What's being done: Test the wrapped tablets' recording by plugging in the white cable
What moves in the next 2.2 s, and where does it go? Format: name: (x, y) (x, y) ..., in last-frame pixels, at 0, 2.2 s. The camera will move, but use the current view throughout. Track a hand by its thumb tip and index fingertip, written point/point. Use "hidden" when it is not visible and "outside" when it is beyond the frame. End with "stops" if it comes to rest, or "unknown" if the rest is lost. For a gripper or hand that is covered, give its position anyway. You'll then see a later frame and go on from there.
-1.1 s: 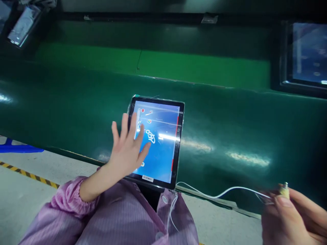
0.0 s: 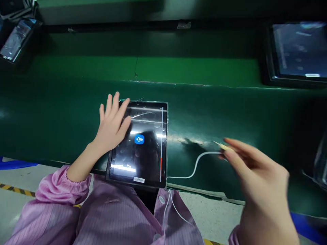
white earphone cable with yellow plug: (194, 171) (175, 151)
left hand: (130, 118)/(129, 100) (124, 128)/(117, 104)
right hand: (218, 149)/(221, 143) (171, 182)/(169, 183)

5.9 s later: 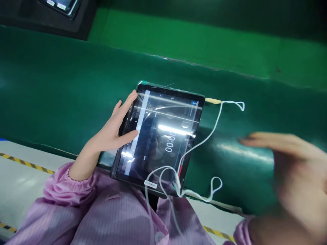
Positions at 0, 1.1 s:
left hand: (139, 136)/(139, 96) (130, 157)/(125, 125)
right hand: (272, 137)/(236, 135) (207, 101)/(201, 102)

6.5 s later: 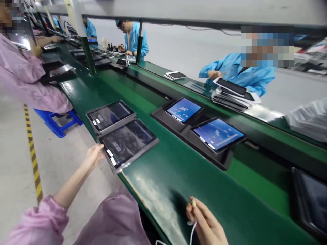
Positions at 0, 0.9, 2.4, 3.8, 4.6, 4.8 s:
film-wrapped tablet with side-by-side labels: (128, 142) outside outside stops
film-wrapped tablet with stacked labels: (110, 116) (191, 183) (182, 176) stops
black two-slot foam tray: (119, 129) (211, 219) (211, 214) stops
left hand: (104, 141)/(106, 142) outside (227, 204)/(227, 197) outside/(180, 226) (199, 240)/(223, 237) (223, 232)/(237, 229)

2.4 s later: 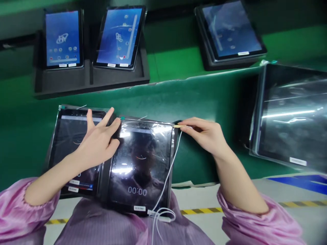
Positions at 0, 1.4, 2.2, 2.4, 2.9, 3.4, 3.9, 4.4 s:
white earphone cable with yellow plug: (167, 178) (158, 206) (193, 191) (189, 166) (185, 169) (181, 166) (188, 169) (192, 189)
left hand: (113, 136)/(121, 121) (115, 195)/(103, 186) (108, 187)/(117, 168) (113, 166)/(120, 151) (102, 172)/(108, 161) (116, 161)/(117, 136) (116, 163)/(118, 138) (113, 185)/(123, 165)
right hand: (179, 128)/(177, 127) outside outside/(196, 239) (184, 193)/(180, 196) (183, 137)/(174, 129) (177, 141)/(168, 132) (176, 143)/(170, 131) (183, 156)/(177, 144)

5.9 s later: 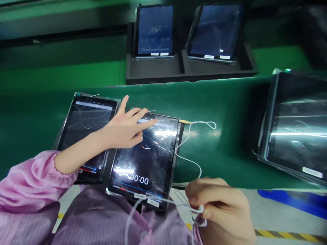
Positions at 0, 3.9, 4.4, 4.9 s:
white earphone cable with yellow plug: (194, 163) (186, 150) (184, 160) (179, 162)
black two-slot foam tray: (111, 155) (111, 155) (111, 155) (117, 144)
left hand: (141, 129)/(155, 122) (133, 131)/(158, 117) (115, 125)/(129, 102) (55, 133)/(57, 122)
right hand: (205, 217)/(191, 206) (196, 176)/(189, 167) (197, 128)/(190, 127) (182, 124)/(181, 122)

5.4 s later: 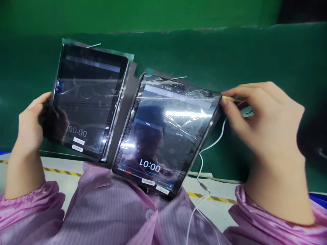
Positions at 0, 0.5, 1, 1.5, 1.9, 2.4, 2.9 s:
white earphone cable with yellow plug: (201, 157) (202, 155) (172, 153) (142, 151) (118, 149) (134, 139) (136, 137)
film-wrapped tablet with side-by-side labels: (166, 134) (168, 141) (172, 148) (150, 157) (147, 157) (170, 151) (170, 149)
film-wrapped tablet with stacked labels: (88, 102) (81, 103) (92, 121) (69, 132) (71, 126) (87, 118) (90, 120)
black two-slot foam tray: (124, 119) (124, 123) (131, 132) (113, 141) (115, 138) (128, 132) (128, 132)
left hand: (46, 103)/(51, 92) (48, 106)/(53, 96) (54, 126)/(65, 114) (67, 145)/(66, 120) (69, 142)/(76, 127) (59, 124)/(55, 102) (58, 91)/(62, 72)
right hand: (222, 99)/(220, 97) (225, 108)/(225, 104) unknown

